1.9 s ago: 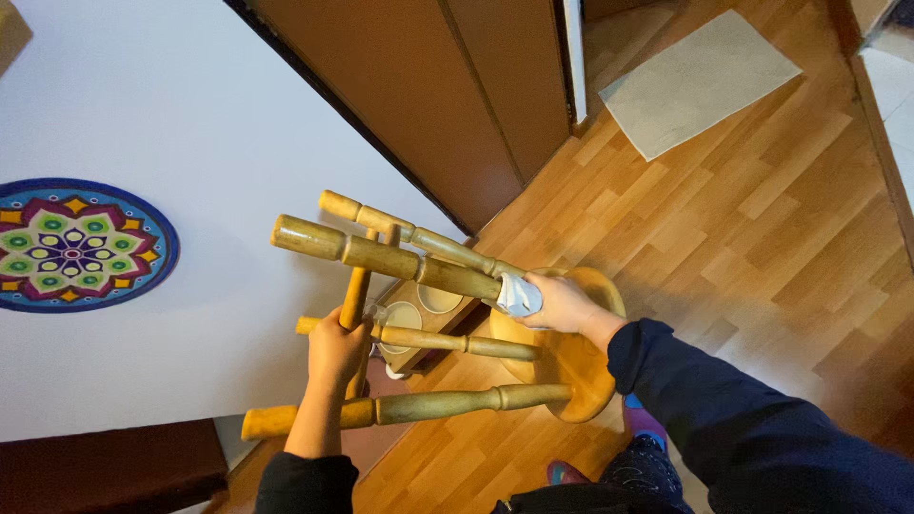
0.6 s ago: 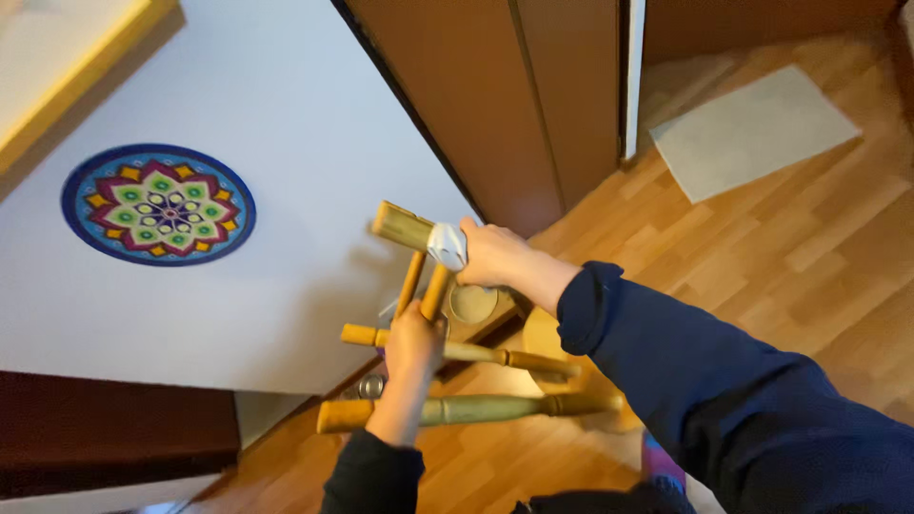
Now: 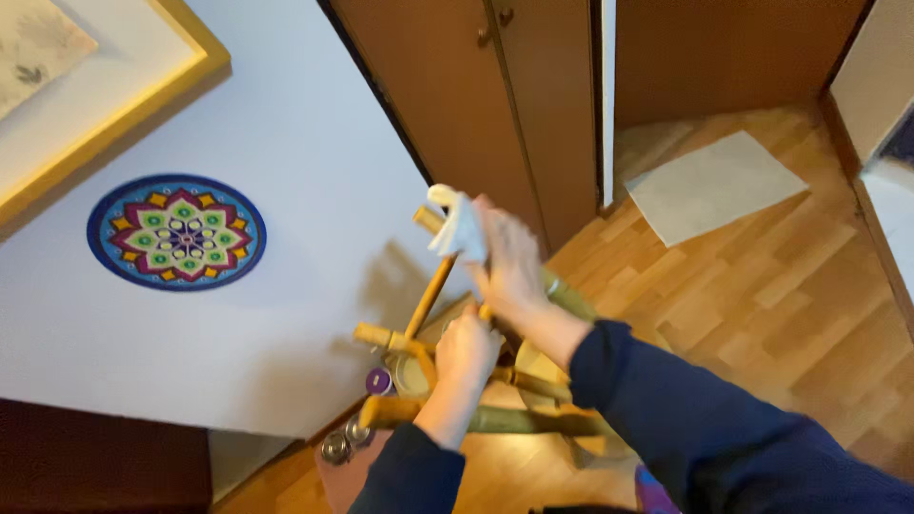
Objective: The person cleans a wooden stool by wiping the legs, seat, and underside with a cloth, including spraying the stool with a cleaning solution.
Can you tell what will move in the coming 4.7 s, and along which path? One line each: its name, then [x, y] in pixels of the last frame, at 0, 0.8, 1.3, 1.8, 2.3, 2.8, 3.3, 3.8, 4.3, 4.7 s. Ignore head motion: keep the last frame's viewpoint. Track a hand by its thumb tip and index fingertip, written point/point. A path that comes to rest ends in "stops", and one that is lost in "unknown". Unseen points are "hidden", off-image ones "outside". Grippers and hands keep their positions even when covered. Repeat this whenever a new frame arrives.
wooden stool: [478, 357] [491, 346] [488, 347] [488, 330] [494, 326] [490, 331] [499, 348] [511, 341] [513, 319] [511, 325]
white cleaning cloth: [456, 224] [520, 276] [510, 278] [562, 306] [588, 346] [575, 341] [522, 261] [553, 266] [565, 248] [551, 241]
left hand: [493, 329]/[479, 312] [474, 325]/[462, 311] [471, 323]/[456, 313] [460, 307]/[447, 299] [448, 297]/[430, 287] [436, 307]/[425, 297] [489, 317]/[471, 306] [525, 315]/[484, 298] [424, 399]/[386, 320] [473, 386]/[472, 364]
right hand: [460, 255]/[481, 195] [534, 310]/[531, 267] [501, 283]/[501, 256] [548, 319]/[553, 298] [598, 362]/[600, 337] [568, 364]/[567, 342] [517, 271]/[530, 244] [535, 285]/[550, 253] [553, 266]/[558, 249] [538, 251]/[545, 230]

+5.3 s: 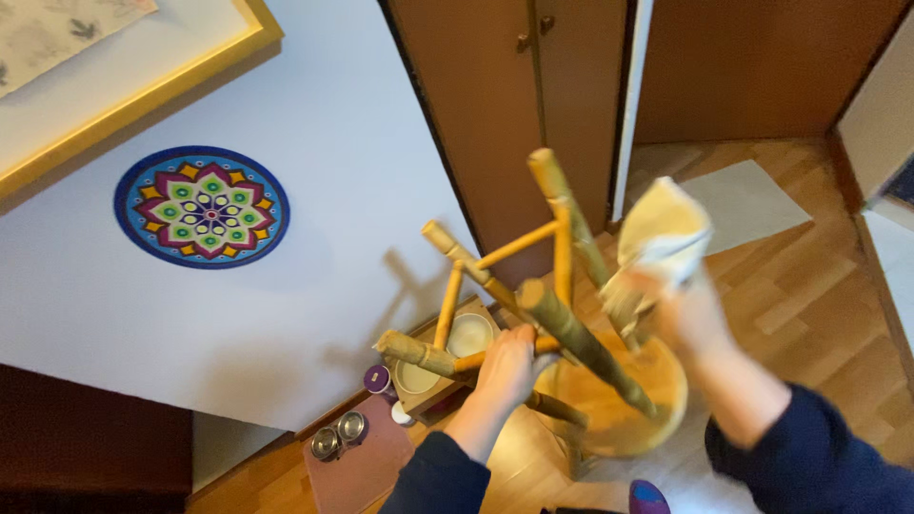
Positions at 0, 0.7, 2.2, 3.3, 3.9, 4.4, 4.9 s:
wooden stool: [543, 321] [552, 342] [533, 328] [536, 319] [543, 319] [538, 325] [540, 317]
white cleaning cloth: [660, 243] [561, 332] [555, 291] [590, 313] [603, 312] [621, 332] [584, 312]
left hand: [552, 356]/[535, 341] [550, 367]/[537, 354] [556, 339]/[539, 330] [532, 335]/[523, 315] [544, 339]/[530, 328] stops
right hand: [632, 284]/[633, 257] [565, 365]/[528, 335] [552, 316]/[554, 263] [581, 335]/[585, 335] [603, 339]/[601, 318] [602, 346]/[603, 340] [575, 335]/[584, 315]

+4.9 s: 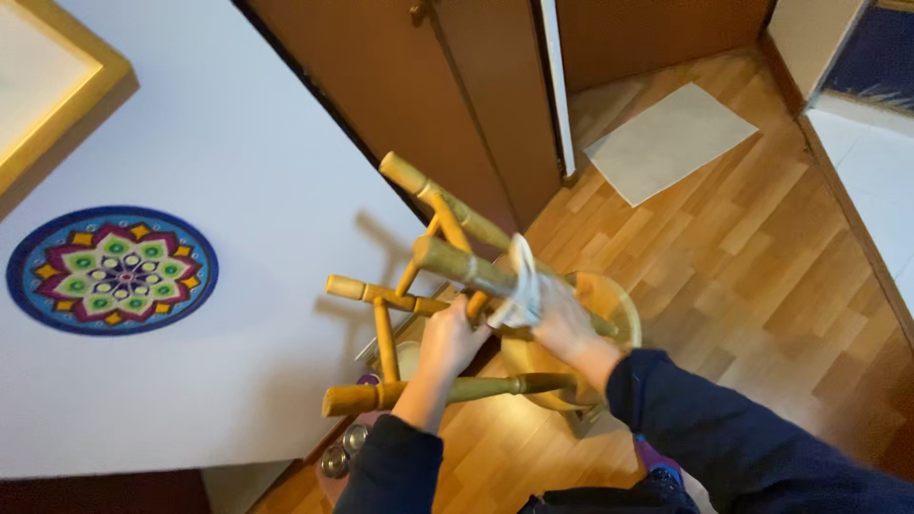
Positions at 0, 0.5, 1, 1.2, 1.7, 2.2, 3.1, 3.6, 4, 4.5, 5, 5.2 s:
wooden stool: [478, 300] [476, 297] [477, 299] [467, 292] [467, 296] [462, 285] [477, 296] [482, 291] [484, 286] [464, 292] [458, 296] [456, 295]
white cleaning cloth: [520, 286] [521, 327] [518, 313] [541, 326] [556, 367] [562, 326] [538, 354] [513, 284] [571, 303] [574, 341] [586, 354] [610, 306]
left hand: [485, 322]/[469, 314] [472, 335]/[464, 319] [465, 319]/[455, 302] [439, 316]/[430, 303] [429, 321]/[425, 308] [424, 285]/[411, 281] [444, 307]/[440, 301] [467, 293]/[453, 283] [478, 277]/[459, 273] [432, 294]/[419, 284] [424, 309]/[415, 305] [417, 306]/[408, 298]
right hand: [514, 312]/[521, 288] [516, 349]/[493, 328] [498, 327]/[509, 301] [528, 332]/[538, 313] [548, 384]/[519, 349] [560, 337]/[567, 322] [537, 373]/[511, 361] [516, 305]/[525, 275] [576, 320]/[581, 287] [591, 362]/[586, 333] [621, 368]/[609, 354] [622, 327]/[617, 318]

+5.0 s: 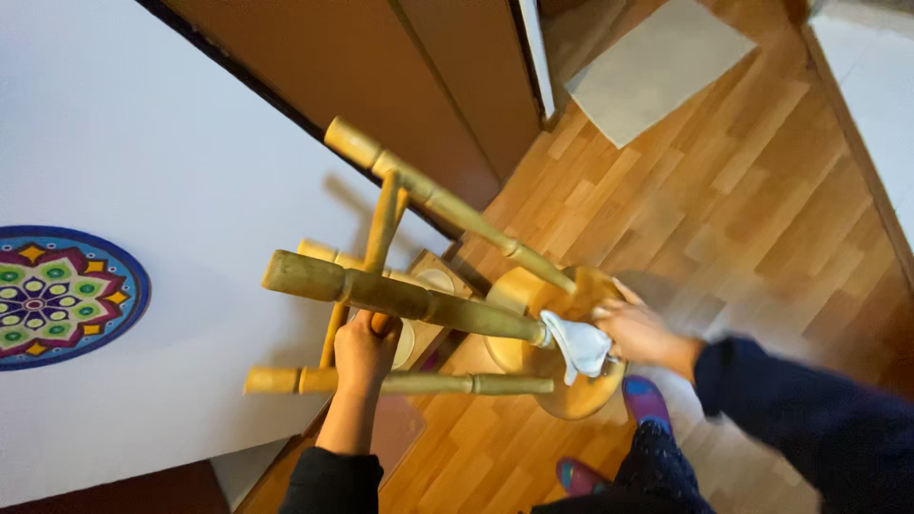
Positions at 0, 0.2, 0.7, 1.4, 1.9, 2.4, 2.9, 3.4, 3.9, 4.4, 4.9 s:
wooden stool: [436, 300] [433, 299] [445, 306] [451, 297] [453, 295] [460, 297] [451, 312] [466, 320] [437, 330] [446, 314] [452, 326]
white cleaning cloth: [577, 344] [602, 295] [566, 279] [563, 281] [577, 293] [589, 311] [626, 267] [529, 281] [481, 257] [512, 223] [514, 216]
left hand: [398, 318]/[388, 313] [390, 315]/[379, 306] [406, 326]/[396, 315] [423, 334]/[408, 313] [398, 329]/[393, 316] [417, 342]/[415, 328] [427, 339]/[409, 325] [455, 314]/[434, 293] [465, 352]/[422, 312] [384, 401]/[331, 364] [396, 407]/[364, 376]
right hand: [614, 359]/[601, 343] [615, 319]/[609, 307] [575, 319]/[589, 271] [566, 301]/[573, 280] [577, 323]/[569, 308] [583, 319]/[564, 312] [611, 274]/[619, 260] [533, 313]/[518, 282] [475, 271]/[478, 241] [487, 204]/[499, 180] [491, 208]/[493, 184]

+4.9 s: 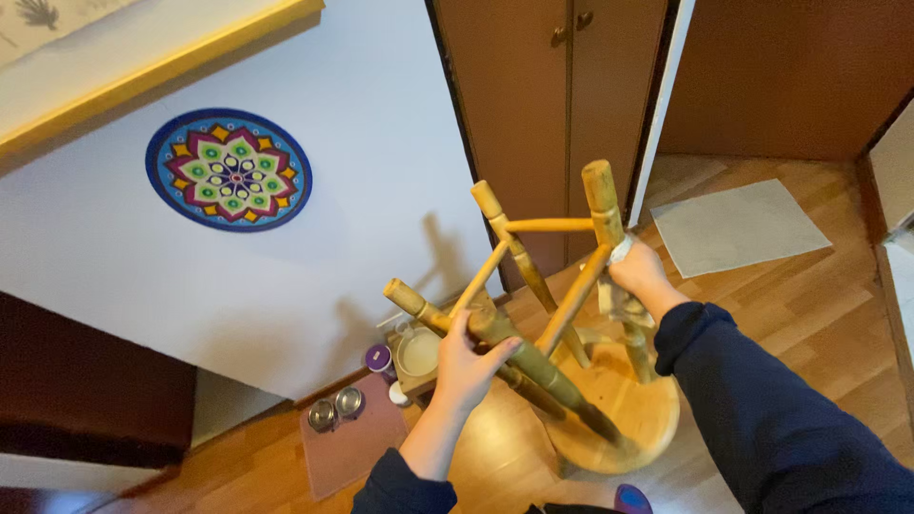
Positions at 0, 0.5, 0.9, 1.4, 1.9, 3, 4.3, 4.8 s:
wooden stool: [550, 321] [550, 314] [563, 322] [570, 325] [558, 312] [561, 308] [568, 302] [566, 298]
white cleaning cloth: [617, 268] [672, 275] [601, 305] [608, 319] [610, 305] [595, 262] [623, 244] [645, 251]
left hand: [514, 341]/[493, 313] [563, 305]/[533, 285] [593, 305]/[568, 282] [605, 305]/[572, 281] [599, 277]/[559, 262] [596, 261]/[555, 230] [577, 314]/[544, 308] [581, 306]/[547, 302]
right hand: [603, 254]/[609, 239] [652, 269]/[653, 225] [599, 294]/[600, 248] [617, 298]/[604, 274] [617, 283]/[617, 266] [560, 293]/[592, 250] [612, 261]/[598, 229] [614, 258]/[641, 228]

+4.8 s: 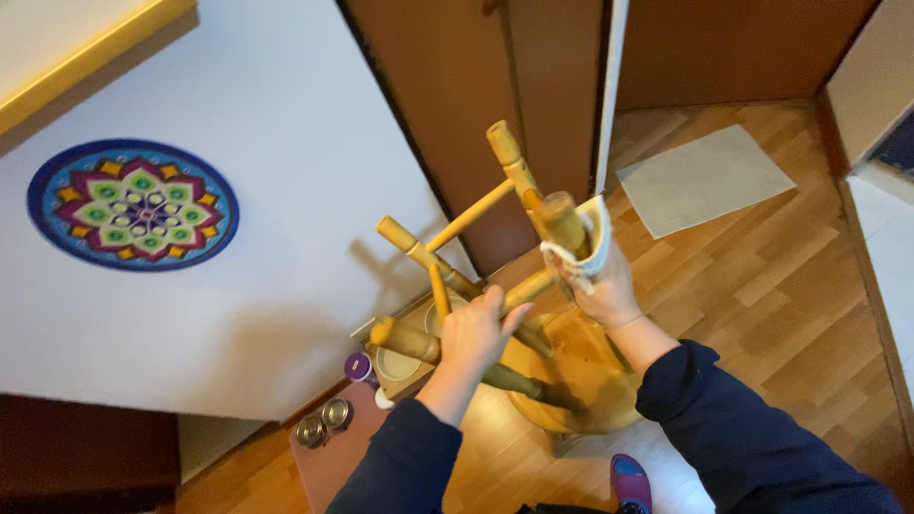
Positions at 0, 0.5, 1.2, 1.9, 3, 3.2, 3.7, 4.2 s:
wooden stool: [514, 300] [519, 299] [516, 295] [532, 291] [519, 283] [521, 288] [514, 280] [502, 285]
white cleaning cloth: [586, 244] [605, 305] [566, 272] [576, 320] [593, 328] [583, 401] [613, 361] [597, 386]
left hand: [530, 306]/[495, 306] [510, 300]/[482, 299] [499, 309]/[471, 308] [508, 308]/[480, 296] [480, 260]/[452, 261] [466, 289]/[453, 262] [465, 264]/[439, 263] [445, 278]/[424, 276]
right hand: [556, 255]/[578, 220] [579, 313]/[598, 285] [533, 302]/[544, 274] [559, 344]/[555, 312] [576, 342]/[585, 323] [582, 415]/[561, 381] [589, 364]/[611, 347] [602, 407]/[587, 398]

